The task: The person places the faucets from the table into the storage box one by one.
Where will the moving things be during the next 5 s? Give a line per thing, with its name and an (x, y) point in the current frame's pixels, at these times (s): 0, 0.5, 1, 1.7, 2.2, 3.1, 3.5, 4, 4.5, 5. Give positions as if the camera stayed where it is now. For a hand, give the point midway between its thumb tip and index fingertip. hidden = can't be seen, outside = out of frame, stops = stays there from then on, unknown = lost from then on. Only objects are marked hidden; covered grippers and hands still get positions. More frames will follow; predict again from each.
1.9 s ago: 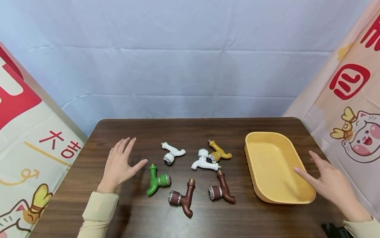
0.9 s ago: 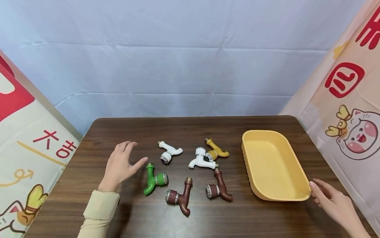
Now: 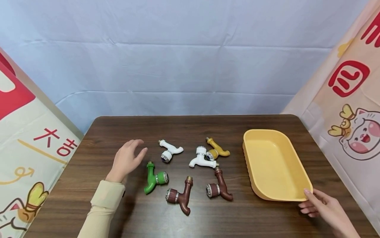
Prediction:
left hand: (149, 146) (155, 144) (160, 142) (162, 144) (165, 144) (169, 142) (169, 143) (171, 145) (169, 145) (168, 142)
right hand: (311, 189) (303, 191) stops

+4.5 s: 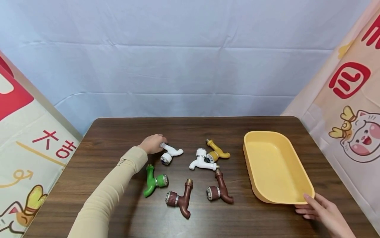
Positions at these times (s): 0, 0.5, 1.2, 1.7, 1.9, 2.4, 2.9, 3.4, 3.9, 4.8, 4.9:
white plastic faucet: (171, 151) (171, 150) (171, 151) (172, 151) (172, 151) (174, 150) (175, 146) (178, 142) (180, 139) (195, 141) (198, 141)
left hand: (169, 147) (168, 144) (168, 144) (170, 143) (171, 145) (171, 144) (172, 141) (175, 137) (177, 134) (191, 136) (193, 137)

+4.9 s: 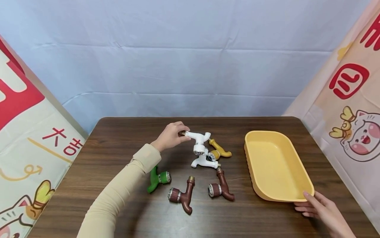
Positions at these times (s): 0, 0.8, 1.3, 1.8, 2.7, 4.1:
white plastic faucet: (200, 139) (209, 140) (214, 140) (222, 137) (231, 129) (248, 126)
left hand: (195, 135) (204, 136) (209, 136) (215, 133) (224, 126) (241, 122)

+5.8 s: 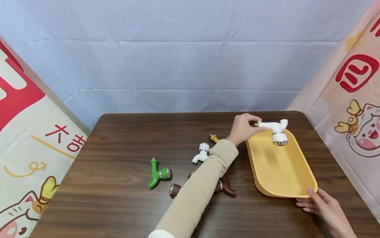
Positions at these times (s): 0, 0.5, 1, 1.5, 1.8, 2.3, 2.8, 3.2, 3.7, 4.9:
white plastic faucet: (277, 129) (277, 135) (276, 139) (277, 144) (275, 146) (276, 153) (277, 154) (275, 153) stops
left hand: (268, 125) (271, 132) (273, 136) (278, 138) (279, 140) (277, 145) (279, 142) (278, 144) (279, 144) (280, 149)

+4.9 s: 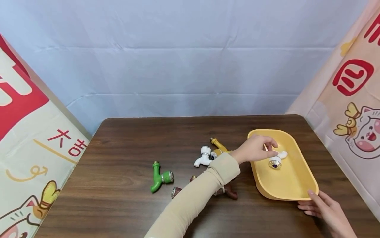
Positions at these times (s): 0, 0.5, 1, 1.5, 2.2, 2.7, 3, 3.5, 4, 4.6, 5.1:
left hand: (281, 151) (278, 159) (274, 163) (265, 169) (251, 172) (244, 174) (239, 173) (230, 176) (224, 176) (212, 175) (202, 171)

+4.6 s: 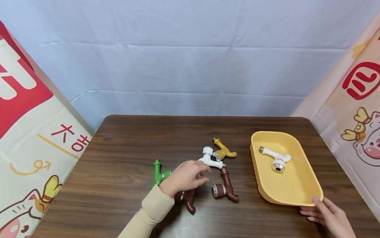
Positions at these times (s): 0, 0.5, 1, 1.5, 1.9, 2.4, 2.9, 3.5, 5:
left hand: (213, 176) (203, 172) (192, 167) (183, 166) (178, 168) (174, 173) (173, 175) stops

